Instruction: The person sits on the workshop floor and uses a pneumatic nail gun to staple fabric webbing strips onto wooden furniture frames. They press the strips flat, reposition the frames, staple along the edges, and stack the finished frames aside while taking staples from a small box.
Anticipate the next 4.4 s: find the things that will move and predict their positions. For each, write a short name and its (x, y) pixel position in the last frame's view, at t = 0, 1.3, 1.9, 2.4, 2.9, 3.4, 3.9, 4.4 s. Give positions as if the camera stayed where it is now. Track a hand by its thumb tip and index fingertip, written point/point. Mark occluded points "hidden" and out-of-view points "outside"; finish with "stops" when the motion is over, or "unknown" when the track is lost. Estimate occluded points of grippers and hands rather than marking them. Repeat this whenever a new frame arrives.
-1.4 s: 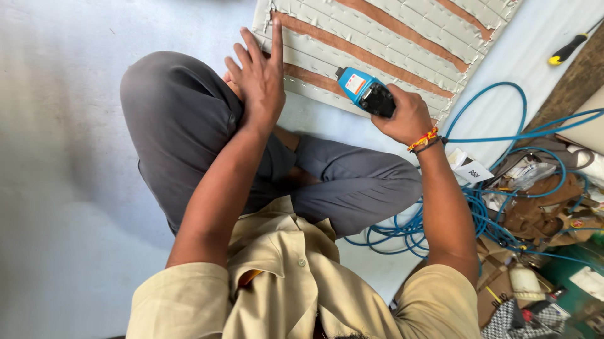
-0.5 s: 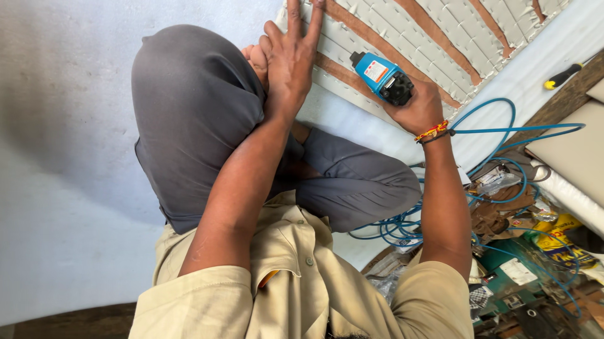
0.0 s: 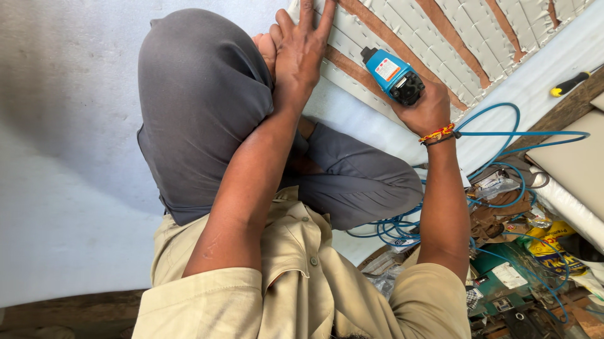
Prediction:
blue pneumatic staple gun: (393, 75) (376, 58) (373, 59) (436, 113) (459, 146) (452, 145) (453, 142) (454, 138)
left hand: (293, 51)/outside (291, 39)/outside (292, 40)/outside (299, 42)/(316, 12) (351, 111)/(388, 71) (373, 92)/(393, 79) stops
right hand: (391, 97)/(401, 84) (374, 80)/(386, 69) (377, 79)/(386, 65) (436, 132)/(444, 118) (456, 160)/(465, 152) (452, 156)/(462, 143) (454, 151)/(462, 139) (453, 150)/(463, 141)

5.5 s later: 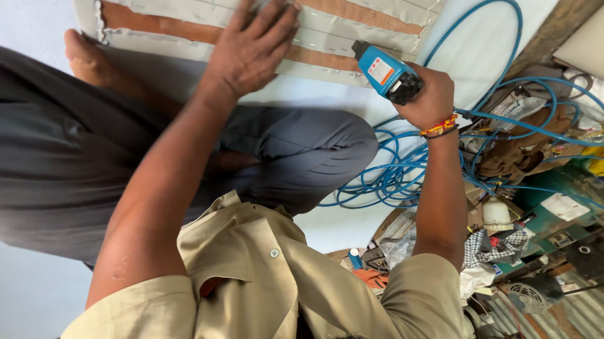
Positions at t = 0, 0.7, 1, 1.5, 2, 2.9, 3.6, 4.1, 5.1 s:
blue pneumatic staple gun: (387, 73) (362, 63) (362, 58) (332, 52) (367, 60) (301, 39) (358, 69) (391, 128) (379, 123)
left hand: (278, 58)/(290, 26) (275, 50)/(284, 28) (259, 44)/(270, 19) (257, 37)/(263, 25) (231, 36)/outside (227, 30)/outside (222, 41)/outside (271, 113)/(264, 76) (191, 34)/(151, 19)
right hand: (389, 89)/(395, 66) (369, 79)/(374, 52) (362, 77)/(372, 59) (343, 71)/(348, 43) (370, 83)/(378, 69) (316, 61)/(321, 38) (365, 85)/(381, 62) (381, 136)/(396, 126) (387, 107)/(402, 98)

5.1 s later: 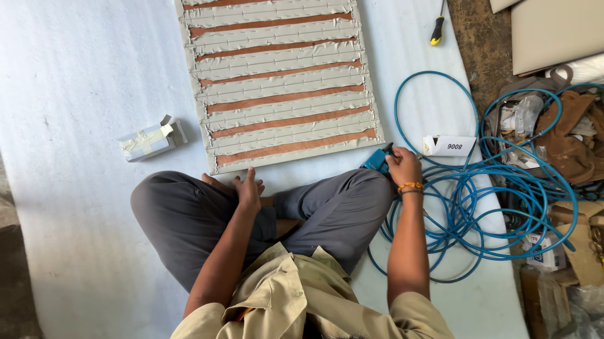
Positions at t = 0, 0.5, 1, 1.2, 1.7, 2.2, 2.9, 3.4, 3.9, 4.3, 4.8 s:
blue pneumatic staple gun: (379, 161) (398, 172) stops
left hand: (252, 161)/(237, 169) (244, 159)/(247, 162) (256, 158)/(258, 161) (245, 157)/(239, 164) (270, 143)/(234, 129) (302, 171)/(279, 141) (300, 170)/(283, 142) (277, 146)/(262, 124) (176, 119)/(153, 118) (175, 140)/(152, 117) (173, 132)/(169, 117)
right hand: (383, 153)/(391, 143) (333, 157)/(339, 154) (331, 161)/(338, 158) (332, 161)/(338, 159) (331, 161)/(338, 159) (332, 161)/(338, 158) (335, 140)/(340, 137) (357, 102)/(373, 95) (357, 101)/(376, 94) (360, 107)/(376, 97) (361, 110)/(377, 100)

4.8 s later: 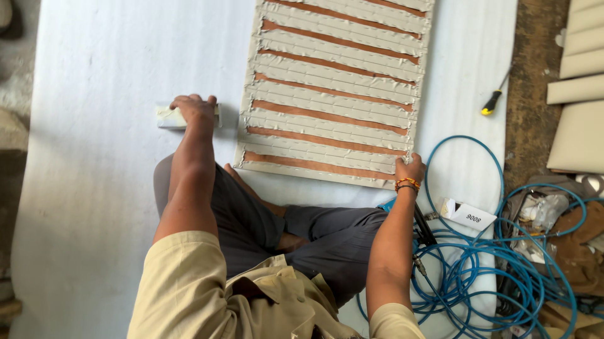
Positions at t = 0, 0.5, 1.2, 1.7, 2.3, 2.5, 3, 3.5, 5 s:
small taped staple box: (185, 116) (180, 120) (181, 128) (178, 135) (171, 135) (185, 136) (180, 129) stops
left hand: (211, 113)/(211, 96) (206, 126)/(204, 97) (205, 140)/(200, 107) (214, 137)/(209, 104) (211, 140)/(204, 111) (209, 140)/(199, 112) (210, 138)/(197, 100) (211, 135)/(194, 100) (208, 127)/(195, 98)
right hand: (397, 154)/(414, 149) (395, 155)/(412, 150) (394, 155)/(410, 148) (398, 145)/(415, 139) outside outside outside outside outside

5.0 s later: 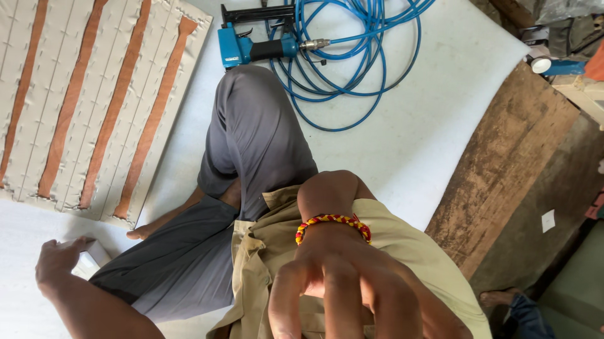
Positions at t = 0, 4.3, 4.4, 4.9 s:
left hand: (89, 232)/(52, 236) outside outside outside
right hand: (428, 338)/outside outside outside outside

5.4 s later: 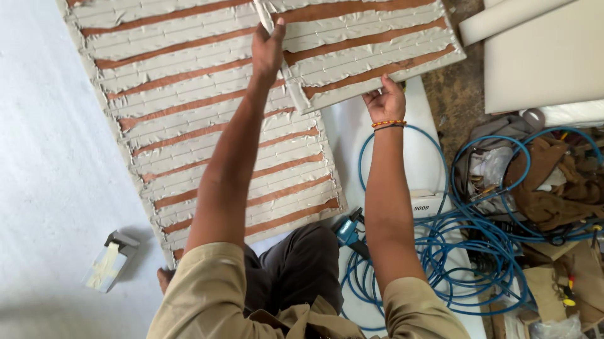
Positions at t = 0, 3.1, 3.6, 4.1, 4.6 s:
medium upholstered ribbed panel: (359, 45) hidden hidden (205, 123) (205, 123)
narrow upholstered panel: (510, 14) (435, 104) (327, 174) (229, 238) (238, 196)
right hand: (383, 61)/(385, 52) (434, 118)/(460, 109) unknown

